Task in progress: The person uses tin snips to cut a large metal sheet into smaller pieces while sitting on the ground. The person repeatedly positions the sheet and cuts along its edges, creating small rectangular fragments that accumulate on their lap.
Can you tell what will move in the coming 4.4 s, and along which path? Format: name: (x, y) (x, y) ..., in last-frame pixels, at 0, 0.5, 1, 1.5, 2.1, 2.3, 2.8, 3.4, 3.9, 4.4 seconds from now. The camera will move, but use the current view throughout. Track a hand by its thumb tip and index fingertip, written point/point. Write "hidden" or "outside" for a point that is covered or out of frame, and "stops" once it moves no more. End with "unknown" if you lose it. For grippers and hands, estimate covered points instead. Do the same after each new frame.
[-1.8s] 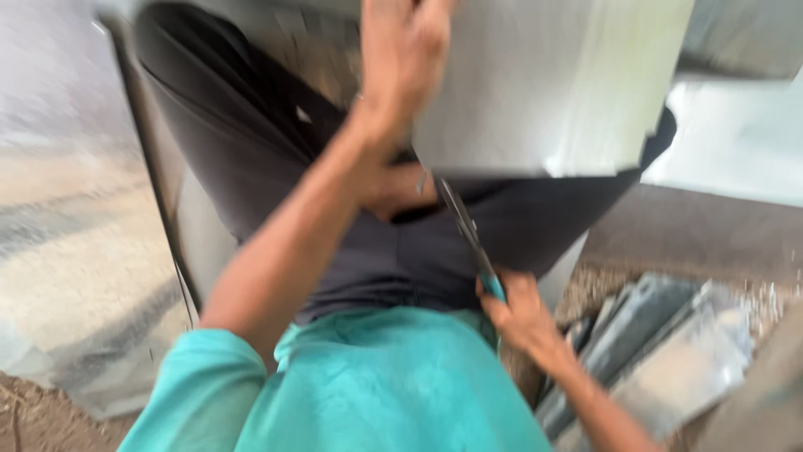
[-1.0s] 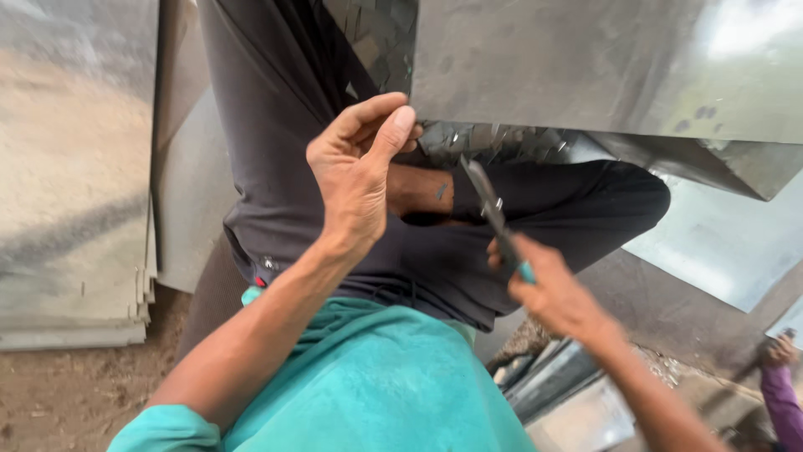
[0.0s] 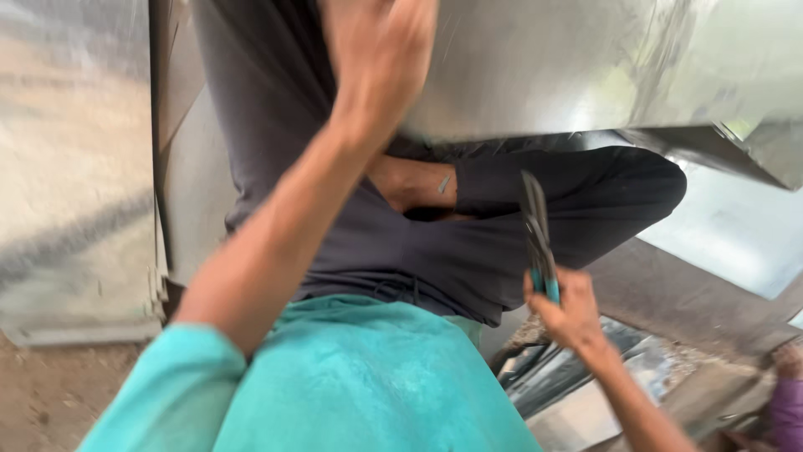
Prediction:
tin snips with teal handles: (540, 239) (515, 254) (504, 228) (510, 240) (539, 257) (538, 255) (508, 283) (513, 238) (499, 248) (544, 257)
dull grey metal sheet: (590, 63) (571, 129) (576, 143) (576, 155) (497, 132) (481, 129) (513, 146) (548, 131) (520, 135) (512, 105)
left hand: (432, 10)/(428, 64) (459, 163)/(464, 151) (449, 173)/(451, 159) (492, 66)/(481, 102) (609, 193)/(612, 182) (589, 191)/(594, 180) (537, 136)/(514, 142) (475, 199)/(462, 119) (444, 183)/(449, 163) (608, 203)/(604, 194)
right hand: (535, 295)/(528, 291) (514, 323)/(499, 286) (512, 297)/(502, 277) (529, 302)/(517, 290) (498, 314)/(488, 292) (494, 316)/(484, 294) (499, 342)/(485, 310) (532, 324)/(498, 260) (510, 311)/(506, 306) (495, 309)/(496, 263)

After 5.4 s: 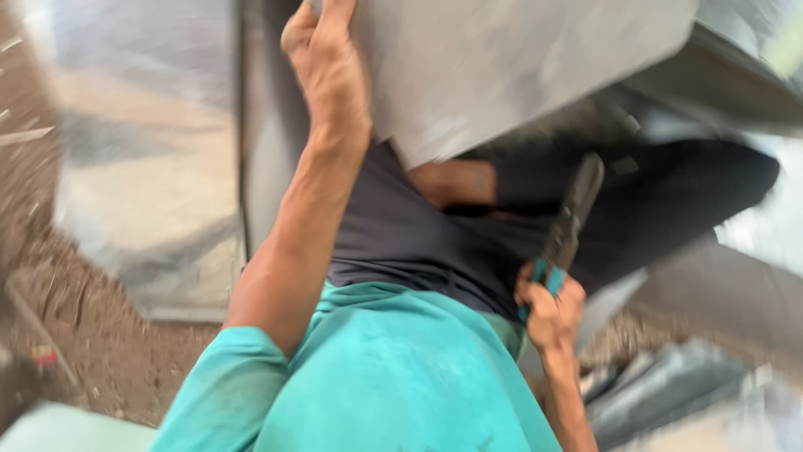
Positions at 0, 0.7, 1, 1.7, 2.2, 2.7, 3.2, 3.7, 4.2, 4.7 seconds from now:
tin snips with teal handles: (565, 232) (549, 222) (534, 215) (538, 177) (485, 177) (478, 188) (555, 221) (558, 206) (558, 215) (569, 225)
dull grey metal sheet: (508, 63) (200, 167) stops
shiny galvanized metal sheet: hidden outside outside outside (607, 31) (588, 51) (461, 96) (454, 94) (410, 55) (455, 50)
left hand: outside/(335, 7) outside outside (421, 79)/(429, 56) (429, 87)/(436, 77) (392, 10)/(395, 67) (558, 143)/(575, 139) (544, 139)/(559, 132) (550, 98)/(537, 105) (524, 74)/(526, 82)
right hand: (530, 287)/(522, 279) (529, 271)/(521, 263) (522, 270)/(517, 265) (550, 258)/(527, 219) (456, 253)/(452, 235) (482, 250)/(479, 247) (501, 289)/(505, 232) (507, 261)/(503, 249) (524, 272)/(521, 268) (513, 277)/(508, 251)

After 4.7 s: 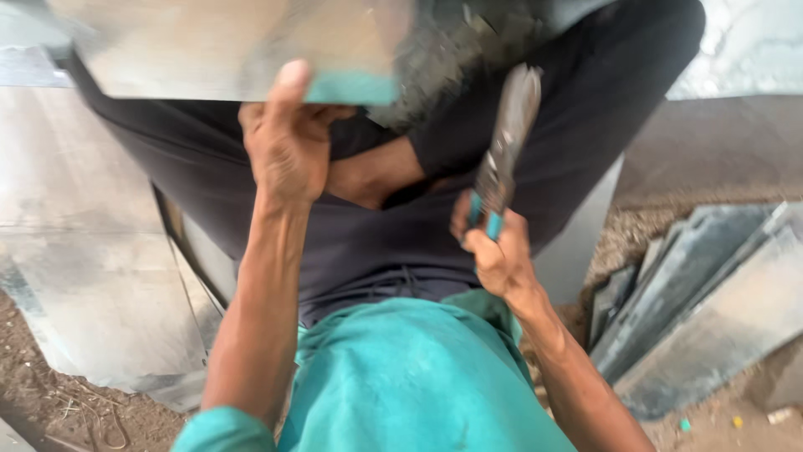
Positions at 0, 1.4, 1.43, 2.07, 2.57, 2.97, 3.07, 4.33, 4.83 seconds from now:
tin snips with teal handles: (503, 157) (413, 100) (407, 94) (435, 66) (510, 157) (493, 141) (505, 142) (589, 153) (532, 181)
shiny galvanized metal sheet: (238, 48) (223, 37) (228, 36) (285, 1) (334, 18) (323, 36) (320, 40) (423, 35) outside
left hand: (336, 36)/(351, 41) (215, 82)/(183, 51) (222, 85)/(185, 49) (300, 79)/(250, 11) (330, 50)/(338, 40) unknown
right hand: (470, 234)/(456, 209) (468, 185)/(434, 145) (464, 176)/(430, 137) (496, 126)/(492, 123) (532, 239)/(511, 213) (498, 217)/(481, 199) (507, 226)/(491, 204) (563, 229)/(559, 228) (524, 241)/(514, 237)

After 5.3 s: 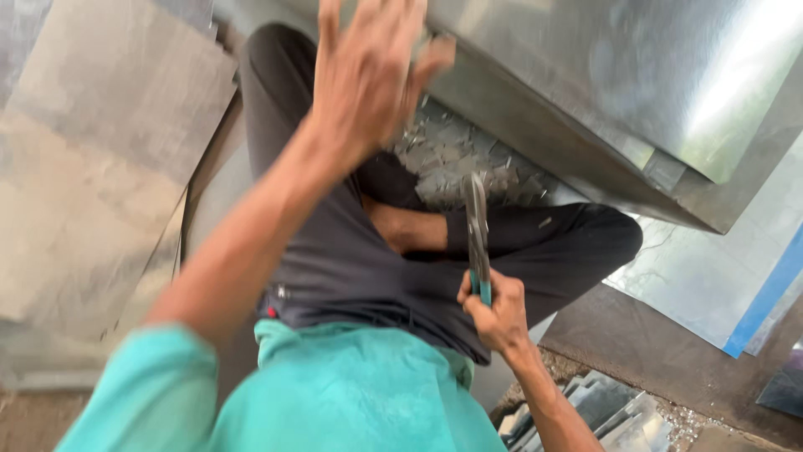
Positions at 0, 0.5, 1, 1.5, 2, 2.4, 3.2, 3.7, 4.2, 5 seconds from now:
tin snips with teal handles: (478, 241) (459, 221) (464, 200) (521, 278) (500, 268) (475, 214) (516, 282) (502, 274) (476, 252) (465, 219)
shiny galvanized metal sheet: (627, 69) (548, 76) (524, 95) (552, 97) (525, 127) (530, 157) (548, 173) (528, 182) (494, 138) (492, 142)
left hand: outside (385, 146)/(393, 136) (382, 168)/(354, 167) (408, 44)/(412, 66) (462, 120)/(468, 125) (431, 149)/(436, 152) (584, 201)/(579, 206) (554, 213)/(552, 220) (444, 169)/(427, 126) (441, 177)/(445, 143)
right hand: (474, 297)/(466, 292) (482, 287)/(461, 254) (508, 245)/(506, 247) (520, 329)/(519, 330) (499, 318)/(487, 303) (481, 274)/(470, 257) (484, 337)/(473, 308) (470, 324)/(457, 315) (484, 323)/(461, 286) (484, 277)/(476, 269)

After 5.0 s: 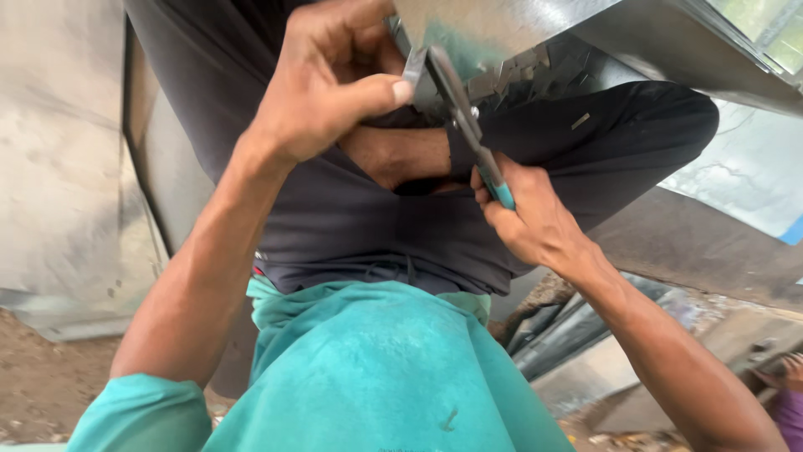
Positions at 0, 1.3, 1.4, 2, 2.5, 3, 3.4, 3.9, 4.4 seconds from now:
tin snips with teal handles: (468, 129) (545, 182) (537, 188) (509, 200) (508, 177) (509, 166) (513, 160) (551, 190) (550, 187)
shiny galvanized metal sheet: (489, 28) (632, 55) (681, 46) outside outside outside outside outside outside
left hand: (421, 86)/(421, 26) (624, 134)/(619, 131) (655, 130)/(644, 108) (535, 131)/(531, 98) (482, 161)/(476, 117) outside (95, 214)/(8, 184) (420, 116)/(440, 73) (341, 41)/(361, 11)
right hand: (494, 205)/(485, 194) (486, 228)/(482, 218) (504, 240)/(507, 231) (497, 253)/(496, 243) (497, 233)/(496, 225) (490, 222)/(490, 211) (492, 214)/(487, 204) (515, 240)/(506, 221) (514, 238)/(506, 219)

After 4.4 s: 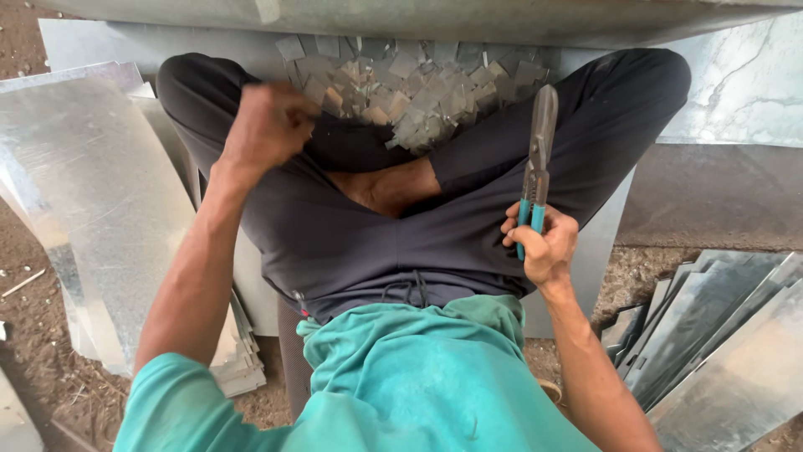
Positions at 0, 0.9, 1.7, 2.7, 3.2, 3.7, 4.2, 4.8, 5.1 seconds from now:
tin snips with teal handles: (536, 169) (542, 169) (537, 169) (538, 172) (598, 203) (562, 174) (469, 177) (414, 161) (418, 161)
left hand: (323, 112)/(330, 89) (304, 143)/(305, 106) (320, 167)/(318, 158) (399, 141)/(415, 125) (536, 103)/(548, 72) outside (281, 95)/(293, 106) (327, 116)/(334, 107) (299, 46)/(315, 70)
right hand: (519, 224)/(509, 211) (522, 231)/(510, 217) (522, 229)/(510, 216) (521, 232)/(513, 217) (544, 231)/(535, 213) (519, 220)/(511, 205) (472, 236)/(463, 229) (419, 238)/(410, 218) (423, 232)/(421, 229)

